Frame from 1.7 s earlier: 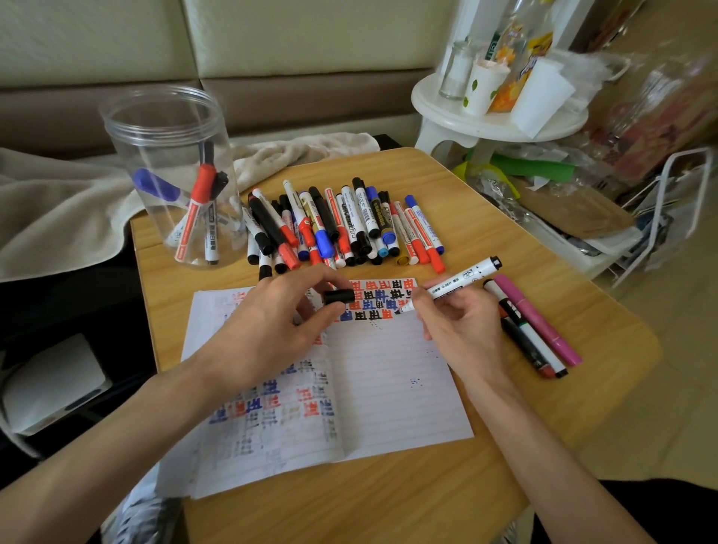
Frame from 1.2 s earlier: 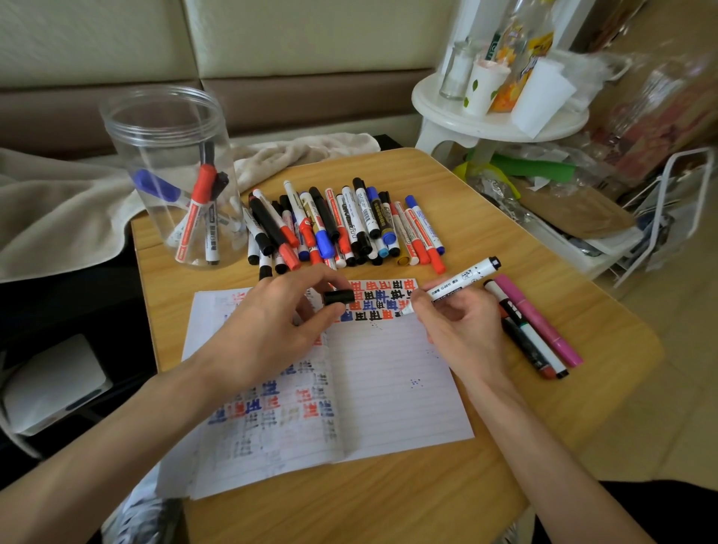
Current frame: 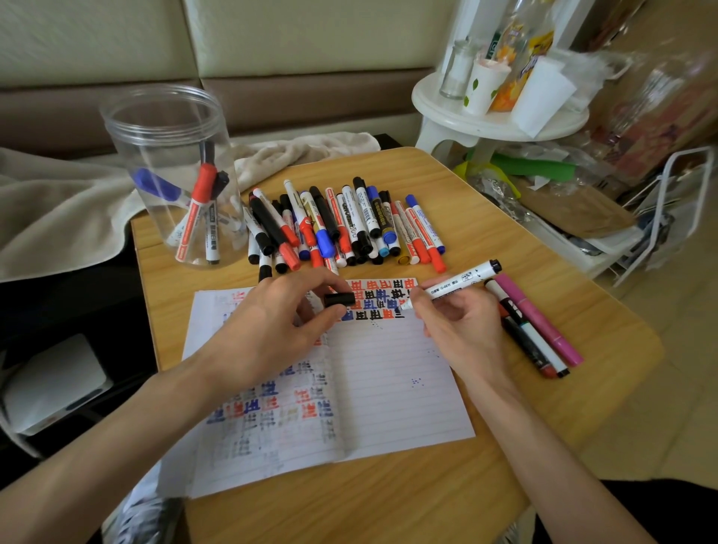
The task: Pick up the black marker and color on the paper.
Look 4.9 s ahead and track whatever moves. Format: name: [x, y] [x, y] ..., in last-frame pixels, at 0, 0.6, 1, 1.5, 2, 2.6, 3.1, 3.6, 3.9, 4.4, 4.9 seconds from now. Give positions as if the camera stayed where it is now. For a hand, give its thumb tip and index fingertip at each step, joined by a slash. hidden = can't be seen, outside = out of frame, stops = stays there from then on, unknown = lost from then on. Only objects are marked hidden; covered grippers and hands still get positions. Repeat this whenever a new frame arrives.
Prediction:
black whiteboard marker: [453, 285] [457, 284] [461, 283] [459, 284] [450, 284] [428, 293] [396, 303] [391, 298] [391, 302] [375, 298] [310, 183]
black marker cap: [339, 299] [339, 300] [339, 300] [340, 302] [344, 298] [351, 302] [341, 293] [337, 292] [337, 297] [324, 284] [273, 136]
left hand: [343, 310]/[351, 289] [343, 309]/[352, 289] [341, 310]/[352, 289] [341, 313]/[349, 292] [347, 311]/[349, 290] [350, 315]/[357, 292] [339, 301]/[350, 286] [341, 292]/[348, 284] [338, 295]/[344, 291] [319, 285]/[334, 277] [273, 146]/[278, 137]
right hand: [413, 293]/[413, 295] [417, 293]/[416, 294] [419, 295]/[418, 297] [417, 297]/[416, 298] [409, 295]/[412, 287] [392, 305]/[397, 293] [401, 307]/[393, 292] [397, 306]/[391, 283] [393, 308]/[386, 290] [374, 305]/[368, 287] [340, 283]/[360, 221]

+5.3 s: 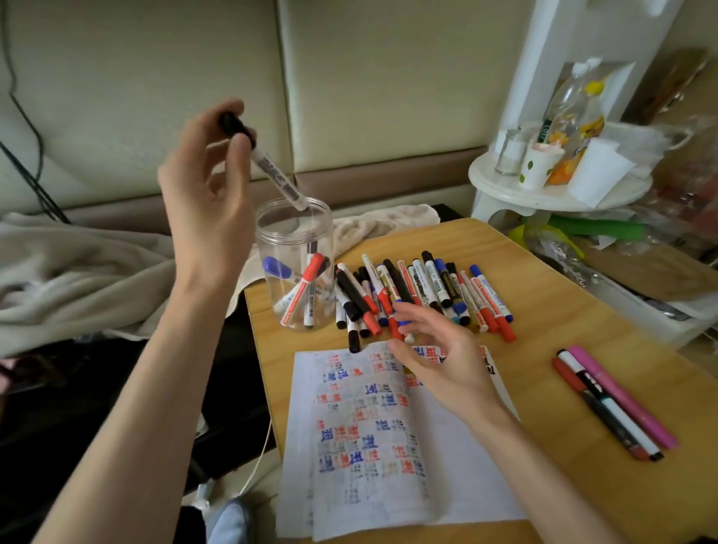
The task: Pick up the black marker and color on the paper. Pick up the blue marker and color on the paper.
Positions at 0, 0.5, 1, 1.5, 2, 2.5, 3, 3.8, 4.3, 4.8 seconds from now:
black whiteboard marker: [267, 165] [285, 251] [291, 288] stops
black marker cap: [236, 128] [278, 210] [300, 269] stops
blue whiteboard marker: [491, 293] [491, 293] [491, 293] [491, 293] [491, 293] [521, 289] [498, 340] [529, 373] [555, 361] [546, 350]
blue marker cap: hidden hidden hidden hidden [479, 272] [493, 284] [442, 347] [464, 379] [424, 375] [420, 377]
left hand: [241, 138]/[240, 112] [280, 213]/[276, 197] [293, 224]/[287, 222] [411, 298]/[418, 284] [441, 330]/[448, 322] [443, 331]/[451, 318] [458, 356]/[460, 342] [474, 384]/[470, 409] [439, 382]/[441, 377] [429, 386]/[433, 377]
right hand: [390, 343]/[396, 304] [404, 339]/[405, 306] [411, 336]/[411, 307] [477, 323]/[478, 301] [508, 307]/[515, 305] [533, 294]/[542, 289] [547, 325]/[536, 321] [494, 370]/[483, 373] [516, 353]/[510, 361] [506, 356]/[504, 356]

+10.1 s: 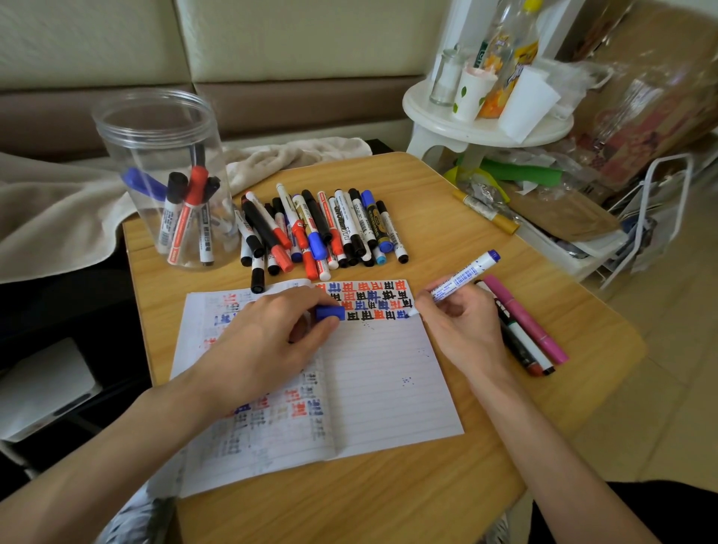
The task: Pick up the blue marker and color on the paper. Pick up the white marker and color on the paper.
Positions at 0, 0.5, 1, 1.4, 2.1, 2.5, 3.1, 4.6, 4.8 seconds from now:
blue whiteboard marker: [460, 279] [464, 279] [405, 285] [376, 288] [349, 285] [329, 236] [107, 74] [160, 203] [160, 203]
blue marker cap: [329, 313] [332, 302] [340, 299] [321, 285] [301, 277] [292, 202] [61, 8] [159, 177] [159, 177]
white marker with black ends: [392, 231] [392, 231] [392, 231] [392, 231] [392, 231] [392, 231] [392, 231] [396, 236] [421, 237]
black marker cap: hidden hidden hidden hidden hidden hidden hidden [382, 209] [394, 227]
left hand: [337, 319]/[343, 311] [335, 314]/[335, 294] [340, 308]/[342, 294] [319, 290]/[326, 280] [296, 277]/[312, 272] [298, 208]/[302, 204] [64, 19]/outside [314, 249]/[331, 235] [331, 264]/[346, 246]
right hand: [415, 295]/[417, 300] [419, 289]/[424, 281] [374, 296]/[374, 287] [388, 288]/[379, 276] [352, 290]/[348, 272] [335, 275]/[338, 237] [323, 274]/[328, 238] [403, 254]/[416, 257] [435, 247]/[446, 245]

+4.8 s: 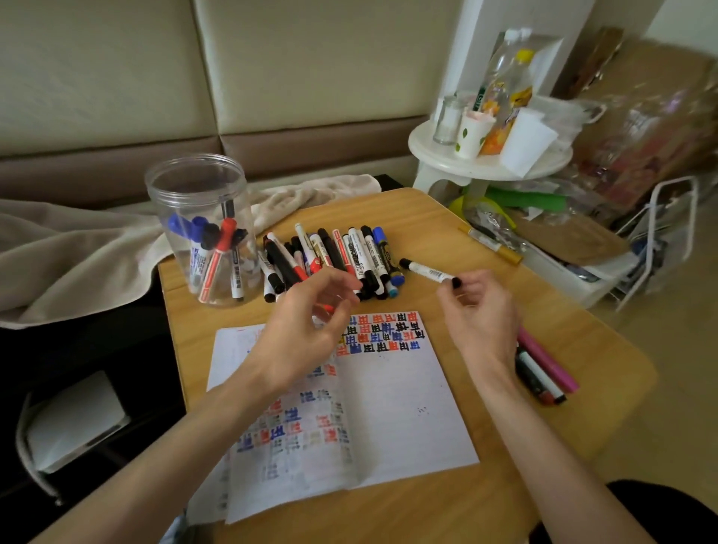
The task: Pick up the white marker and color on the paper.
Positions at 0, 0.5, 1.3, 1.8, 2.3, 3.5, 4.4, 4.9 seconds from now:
white marker with black ends: [430, 273] [440, 309] [479, 304] [482, 309] [472, 312] stops
black marker cap: [405, 264] [393, 323] [343, 325] [345, 337] stops
left hand: [349, 302]/[362, 286] [400, 326]/[402, 329] [355, 328]/[352, 341] [360, 342]/[359, 337] stops
right hand: [444, 282]/[453, 279] [479, 290]/[467, 298] [460, 296]/[452, 313] [449, 316]/[447, 313] [439, 320]/[439, 323] [440, 325]/[440, 324] [437, 323]/[437, 322] [435, 327]/[435, 328]

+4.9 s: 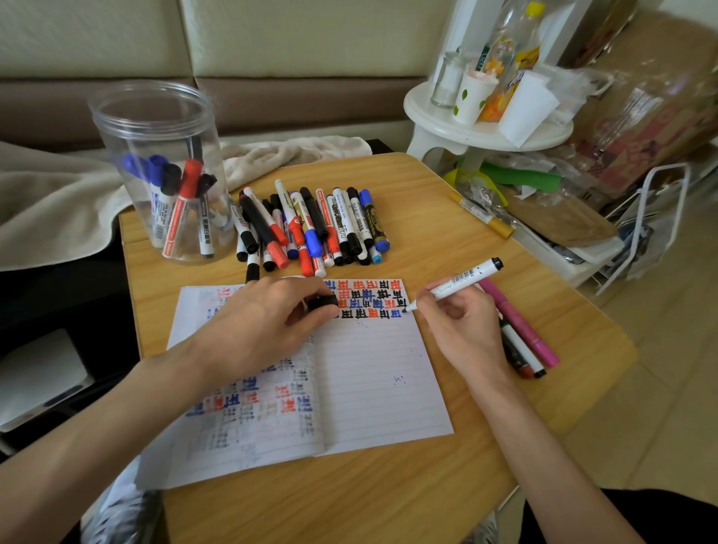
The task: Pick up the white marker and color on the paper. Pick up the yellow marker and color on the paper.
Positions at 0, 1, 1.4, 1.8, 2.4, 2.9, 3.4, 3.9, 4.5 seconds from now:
white marker with black ends: [455, 284] [460, 281] [465, 280] [414, 280] [365, 298] [370, 303] [447, 302] [477, 310] [477, 324]
black marker cap: [321, 302] [321, 301] [325, 307] [331, 296] [319, 285] [324, 286] [435, 278] [462, 287] [455, 287]
left hand: [339, 307]/[338, 304] [336, 305]/[336, 303] [340, 318]/[343, 300] [343, 311]/[339, 290] [333, 296]/[339, 280] [334, 294]/[342, 281] [370, 288]/[376, 257] [385, 288]/[394, 268] [387, 259]/[396, 239]
right hand: [419, 295]/[418, 296] [423, 292]/[423, 292] [429, 289]/[426, 285] [382, 289]/[382, 284] [379, 309]/[371, 288] [372, 309]/[368, 298] [440, 315]/[457, 317] [455, 317]/[474, 293] [461, 218]/[483, 203]

